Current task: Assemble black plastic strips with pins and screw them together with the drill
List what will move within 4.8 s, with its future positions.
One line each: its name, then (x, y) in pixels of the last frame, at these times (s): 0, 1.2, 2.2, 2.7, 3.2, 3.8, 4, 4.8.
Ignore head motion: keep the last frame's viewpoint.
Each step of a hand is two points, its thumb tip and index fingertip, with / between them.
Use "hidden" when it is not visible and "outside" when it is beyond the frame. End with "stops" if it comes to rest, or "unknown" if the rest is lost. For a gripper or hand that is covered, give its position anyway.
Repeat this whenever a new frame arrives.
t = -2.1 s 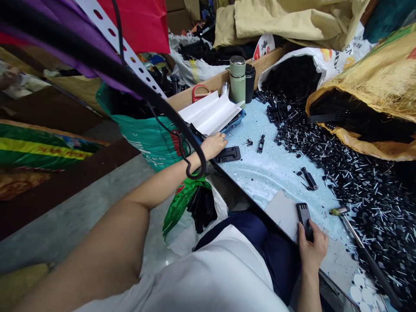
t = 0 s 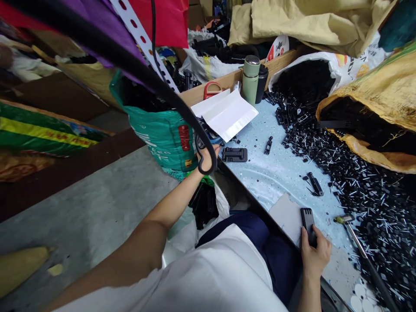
wide black slotted plastic strip: (309, 226) (309, 225) (308, 227) (309, 230) (306, 234) (305, 228) (306, 226) (307, 241)
short black plastic link: hidden hidden hidden hidden hidden (296, 153) (288, 199) (289, 217)
left hand: (218, 148)/(220, 147) (202, 141)/(205, 146) (245, 155)/(245, 149) (305, 113)/(301, 104) (306, 120)/(306, 112) (299, 156)/(297, 152) (284, 203)/(283, 197) (289, 214)/(286, 213)
right hand: (303, 229)/(310, 226) (303, 229)/(312, 225) (303, 231)/(310, 227) (303, 235)/(310, 230) (301, 237)/(308, 232) (302, 232)/(307, 228) (301, 228)/(306, 224) (306, 228)/(335, 233)

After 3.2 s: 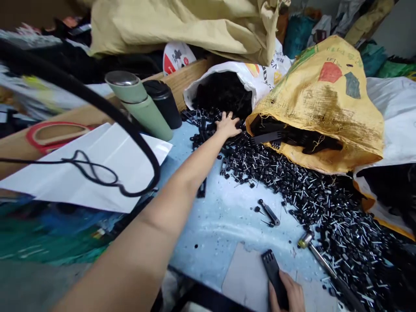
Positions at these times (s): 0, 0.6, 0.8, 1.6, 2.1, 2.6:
wide black slotted plastic strip: (275, 277) (270, 262) (270, 257) (276, 275) (272, 276) (271, 286)
short black plastic link: hidden (236, 181) (245, 241) (251, 267) (255, 269) (267, 284)
left hand: (241, 130)/(239, 121) (240, 186)/(238, 178) (240, 251)/(239, 241) (249, 265)/(247, 262) (253, 277)/(258, 264) (262, 294)/(272, 272)
right hand: (270, 285)/(277, 272) (269, 283)/(274, 267) (267, 279)/(273, 260) (272, 272)/(302, 257) (278, 283)/(272, 253) (278, 302)/(272, 255)

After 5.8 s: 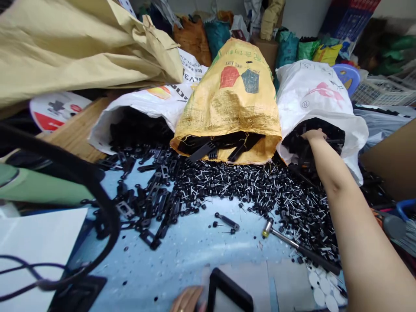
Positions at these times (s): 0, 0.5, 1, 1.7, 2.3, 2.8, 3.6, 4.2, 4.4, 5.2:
wide black slotted plastic strip: (232, 289) (232, 289) (238, 283) (213, 293) (206, 299) (211, 301) (220, 305) (225, 296) (222, 297) (231, 301)
short black plastic link: hidden (211, 310) hidden hidden hidden hidden outside (210, 304) (211, 311) hidden
narrow black plastic arm: hidden (323, 167) (298, 209) (253, 283) (244, 285) (253, 280) (262, 283) stops

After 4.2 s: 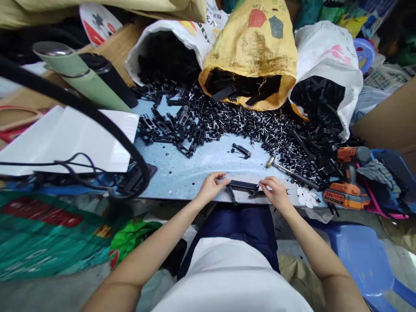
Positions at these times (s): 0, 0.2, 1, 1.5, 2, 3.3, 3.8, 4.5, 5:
wide black slotted plastic strip: (244, 185) (243, 185) (246, 193) (251, 196) (240, 193) (255, 258) (241, 165) (241, 155) (241, 155)
narrow black plastic arm: (259, 194) (259, 194) (259, 194) (259, 194) (259, 194) (272, 264) (253, 167) (238, 151) (238, 151)
wide black slotted plastic strip: hidden hidden hidden hidden hidden hidden hidden (255, 102) (252, 171)
left hand: (230, 180)/(227, 176) (229, 186)/(227, 176) (252, 198)/(253, 188) (245, 198)/(246, 190) (229, 197)/(231, 189) (235, 254)/(250, 244) (255, 174)/(251, 159) (202, 136)/(198, 134) (237, 162)/(233, 162)
right hand: (262, 184)/(259, 184) (259, 190)/(254, 187) (253, 198)/(252, 186) (252, 201)/(250, 187) (252, 201)/(251, 188) (273, 253)/(250, 235) (254, 121)/(254, 118) (254, 107)/(256, 111) (248, 179)/(250, 168)

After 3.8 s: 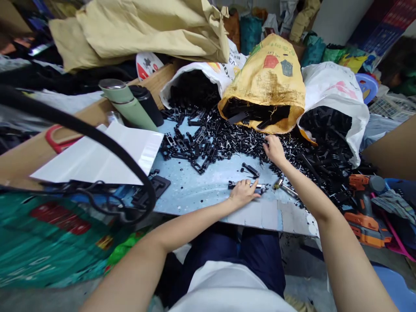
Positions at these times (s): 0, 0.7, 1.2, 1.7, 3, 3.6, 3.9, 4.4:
wide black slotted plastic strip: (247, 185) (248, 176) stops
narrow black plastic arm: (259, 187) (245, 172) stops
wide black slotted plastic strip: hidden (263, 127) (258, 193) (262, 193) (267, 210) (257, 196) (252, 198) (254, 210)
short black plastic link: hidden hidden (245, 192) hidden (234, 190) (248, 194) (246, 194) hidden
left hand: (260, 195)/(257, 179) (212, 155)/(209, 153) (245, 184)/(241, 183) (242, 200)/(239, 192) (234, 189)/(237, 189) (246, 199)/(250, 190) (244, 197)/(249, 185) (250, 211)/(259, 205)
right hand: (262, 143)/(262, 141) (263, 131)/(264, 135) (254, 201)/(257, 190) outside (268, 215)/(270, 207) (255, 204)/(250, 188) (251, 206)/(249, 187) (296, 166)/(299, 161)

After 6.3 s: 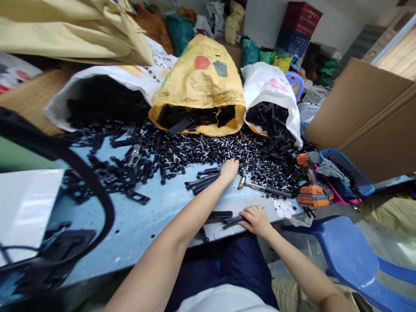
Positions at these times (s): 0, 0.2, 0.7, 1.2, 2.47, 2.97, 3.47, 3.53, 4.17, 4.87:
wide black slotted plastic strip: (218, 216) (218, 216) (216, 220) (213, 213) (233, 252) (231, 274) (215, 194) (215, 191) (203, 182) (203, 182)
short black plastic link: (203, 234) (203, 234) (202, 235) (201, 226) hidden hidden hidden hidden hidden hidden
narrow black plastic arm: (235, 220) (236, 224) (244, 219) (244, 219) (245, 241) (241, 278) (227, 192) (226, 186) (202, 177) (202, 177)
left hand: (234, 165)/(238, 165) (237, 169)/(238, 170) (198, 220)/(195, 218) (192, 210)/(190, 212) (219, 234)/(214, 236) (213, 282)/(226, 238) (228, 201)/(222, 185) (227, 193)/(223, 176) (174, 173)/(168, 169) (168, 182)/(171, 174)
right hand: (239, 222)/(240, 215) (235, 229)/(238, 219) (268, 172)/(264, 170) (254, 176)/(254, 174) (244, 239)/(249, 232) unknown

